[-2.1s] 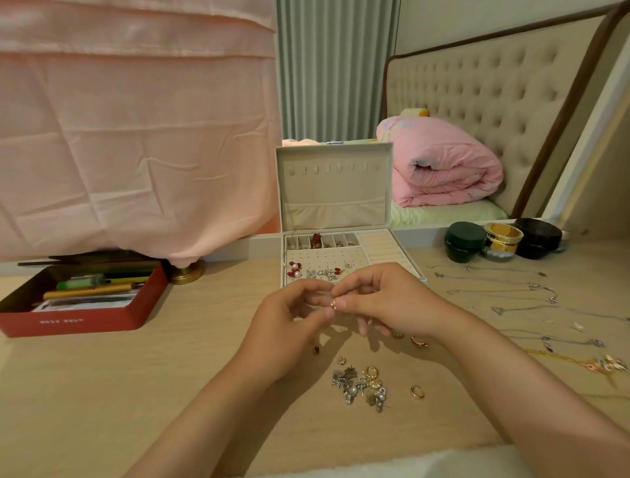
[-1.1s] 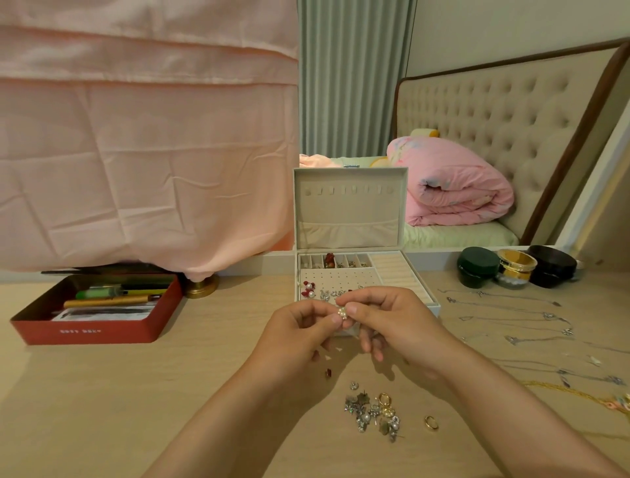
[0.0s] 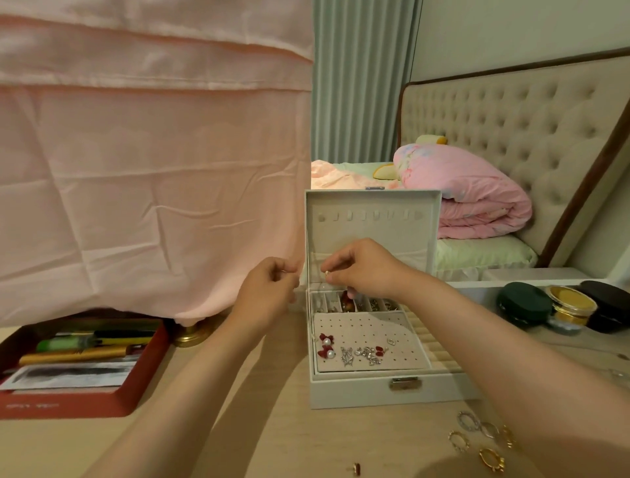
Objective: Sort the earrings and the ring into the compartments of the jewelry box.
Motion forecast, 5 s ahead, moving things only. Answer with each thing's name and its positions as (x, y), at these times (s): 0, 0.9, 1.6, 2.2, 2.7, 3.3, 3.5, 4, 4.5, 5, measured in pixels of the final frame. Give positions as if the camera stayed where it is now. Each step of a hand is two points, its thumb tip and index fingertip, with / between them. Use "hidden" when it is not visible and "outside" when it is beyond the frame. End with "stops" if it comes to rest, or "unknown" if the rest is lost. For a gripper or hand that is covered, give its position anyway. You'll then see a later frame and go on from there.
gold flower hoop earring: (327, 273) (321, 307) (321, 307) (321, 307) (321, 307) (321, 307) (321, 307) (321, 307) hidden hidden
gold flower hoop earring: hidden hidden outside (408, 463) stops
silver pearl earring: outside outside outside outside outside outside outside outside (386, 402) (388, 395)
left hand: (295, 274)/(298, 270) (311, 324)/(310, 328) outside outside outside (386, 471)/(398, 476) (388, 448)/(398, 444) (409, 469)/(417, 458) (386, 403)/(384, 398) (368, 385)/(383, 374)
right hand: (328, 277)/(323, 269) (379, 345)/(373, 344) outside/(409, 476) outside outside outside/(421, 477) outside outside (388, 393)/(378, 389) (399, 394)/(391, 388)

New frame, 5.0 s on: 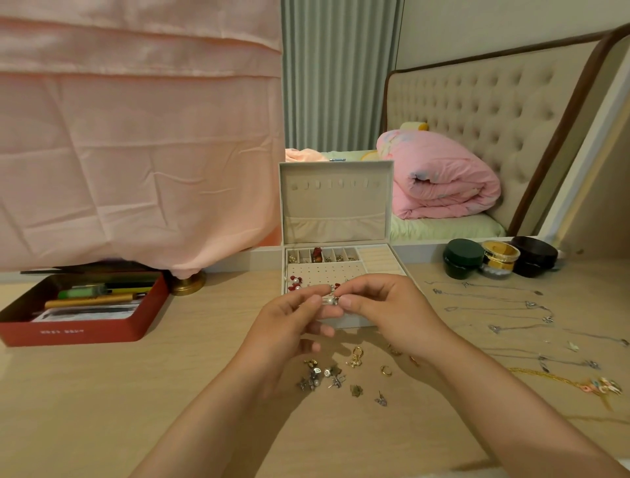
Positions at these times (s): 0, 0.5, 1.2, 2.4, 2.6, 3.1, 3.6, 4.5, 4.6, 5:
gold flower hoop earring: (354, 362) (354, 362) (354, 362) (354, 362) (354, 362) (348, 338) (353, 289) (344, 282) (340, 280) (301, 231)
silver pearl earring: (331, 299) (326, 255) (304, 252) (310, 268) stops
left hand: (319, 296)/(331, 290) (321, 248)/(322, 251) (296, 254)/(297, 252) (317, 260)/(317, 252) (347, 301)/(348, 303) (342, 335)/(349, 331) (345, 292)/(349, 296) (338, 284)/(338, 289) (334, 278)/(334, 286) (277, 241)/(283, 236)
right hand: (341, 301)/(335, 296) (331, 247)/(324, 243) (306, 253)/(302, 243) (333, 285)/(326, 284) (357, 345)/(339, 338) (350, 334)/(342, 336) (358, 286)/(349, 282) (342, 292)/(340, 278) (338, 288)/(336, 275) (301, 237)/(299, 230)

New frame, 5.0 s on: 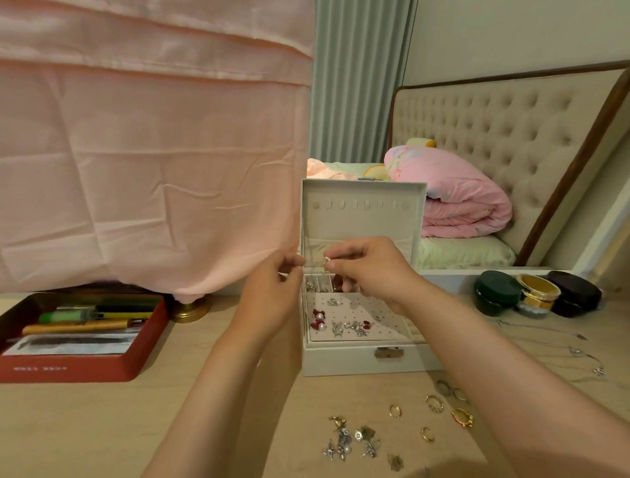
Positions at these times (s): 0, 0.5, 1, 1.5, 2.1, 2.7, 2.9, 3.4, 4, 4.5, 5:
gold flower hoop earring: (328, 259) (310, 277) (312, 286) (312, 286) (312, 286) hidden hidden hidden hidden hidden hidden
small gold hoop earring: (395, 411) (395, 411) (395, 411) (395, 411) (395, 414) (378, 352) (380, 350) (388, 341) (367, 280) (379, 317) (395, 390)
left hand: (300, 269)/(307, 263) (296, 296)/(313, 283) (304, 285)/(308, 281) (356, 338)/(354, 347) (374, 404)/(384, 396) (378, 353)/(378, 356) (378, 353)/(379, 359) (388, 344)/(389, 348) (375, 285)/(377, 278) (382, 321)/(384, 324) (397, 394)/(407, 395)
right hand: (328, 267)/(326, 258) (311, 279)/(306, 276) (328, 265)/(319, 270) (381, 399)/(364, 391) (397, 419)/(392, 411) (387, 352)/(382, 348) (384, 358)/(383, 352) (397, 347)/(390, 343) (378, 283)/(374, 280) (408, 368)/(401, 361) (432, 445)/(424, 432)

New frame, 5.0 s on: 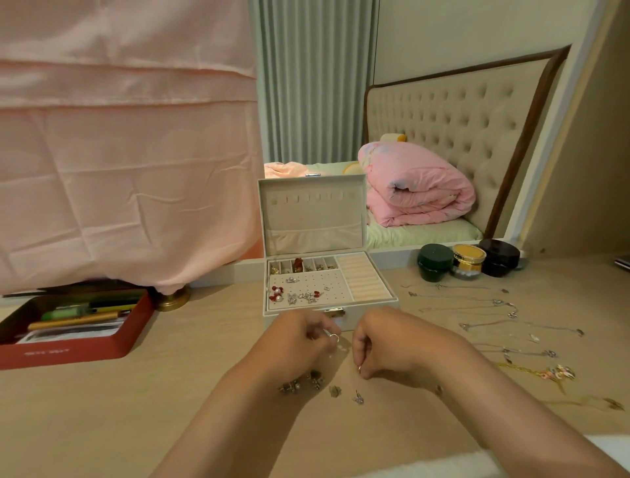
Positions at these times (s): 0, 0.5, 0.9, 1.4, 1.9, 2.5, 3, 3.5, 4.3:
small gold hoop earring: (334, 338) (300, 254) (283, 242) hidden hidden hidden hidden hidden hidden
small gold hoop earring: (360, 370) (304, 256) (286, 244) hidden hidden hidden hidden hidden hidden
silver stud earring: (297, 376) (297, 376) (297, 376) (297, 376) (297, 376) (283, 347) (283, 316) (285, 307) (307, 274)
left hand: (334, 339)/(340, 338) (301, 254)/(299, 255) (283, 243)/(286, 241) (272, 275)/(266, 256) (259, 285)/(251, 284) (280, 347)/(284, 341) (277, 316)/(280, 313) (278, 310)/(282, 305) (303, 273)/(306, 281)
right hand: (362, 375)/(357, 367) (304, 260)/(303, 254) (284, 248)/(287, 244) (285, 265)/(277, 260) (284, 318)/(276, 314) (284, 339)/(282, 345) (283, 318)/(284, 318) (287, 305)/(283, 303) (309, 280)/(299, 267)

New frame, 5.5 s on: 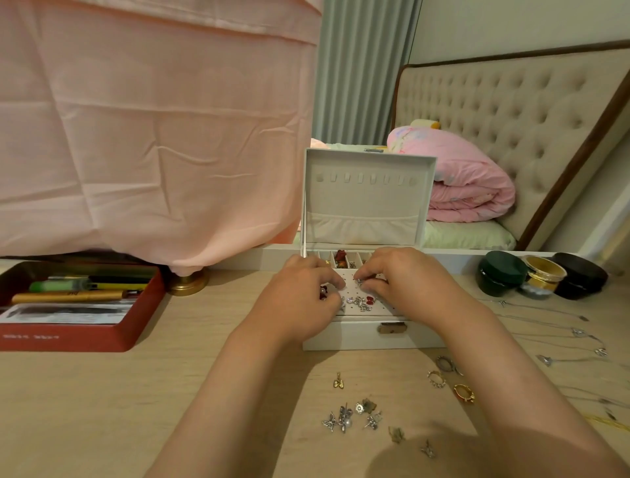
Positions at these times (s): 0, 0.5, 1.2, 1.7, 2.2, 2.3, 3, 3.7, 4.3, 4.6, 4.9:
silver flower stud earring: (331, 422) (331, 422) (331, 422) (334, 404) (342, 323) (342, 320) (358, 300) (367, 276) (364, 283) (367, 286) (370, 288)
left hand: (336, 288)/(348, 282) (341, 288)/(349, 278) (328, 394)/(338, 390) (339, 419)/(334, 402) (341, 320)/(348, 325) (341, 316)/(348, 320) (353, 302)/(355, 308) (358, 283)/(362, 270) (357, 293)/(363, 271) (365, 291)/(368, 279) (358, 332)/(355, 329)
right hand: (359, 280)/(350, 274) (361, 280)/(350, 278) (354, 415)/(343, 395) (348, 404)/(340, 385) (340, 334)/(338, 321) (342, 325)/(339, 319) (361, 303)/(355, 294) (369, 277)/(361, 271) (371, 278)/(360, 271) (382, 277)/(371, 273) (371, 362)/(361, 362)

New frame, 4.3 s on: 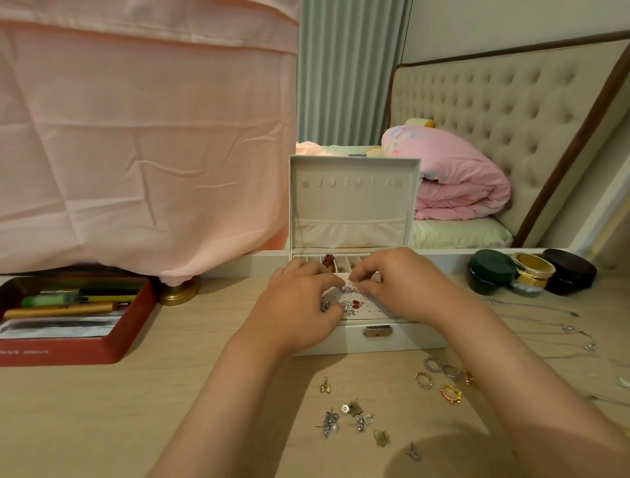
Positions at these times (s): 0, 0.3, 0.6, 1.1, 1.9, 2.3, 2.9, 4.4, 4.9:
silver flower stud earring: (349, 288) (351, 290) (354, 293) (358, 298) (358, 298) (358, 298) (358, 298) hidden hidden
red and gold stud earring: (325, 387) (325, 387) (325, 387) (324, 386) (333, 360) (339, 337) (350, 360) (364, 297) (362, 300)
left hand: (342, 298)/(348, 275) (349, 296)/(352, 283) (340, 338)/(338, 335) (310, 379)/(317, 373) (327, 354)/(330, 368) (331, 343)/(343, 328) (352, 359)/(348, 366) (357, 297)/(363, 290) (354, 299)/(360, 290)
right hand: (357, 282)/(346, 275) (366, 282)/(356, 277) (354, 367)/(344, 367) (327, 384)/(320, 380) (339, 363)/(339, 374) (349, 336)/(348, 354) (348, 368)/(338, 358) (370, 301)/(361, 291) (364, 301)/(356, 294)

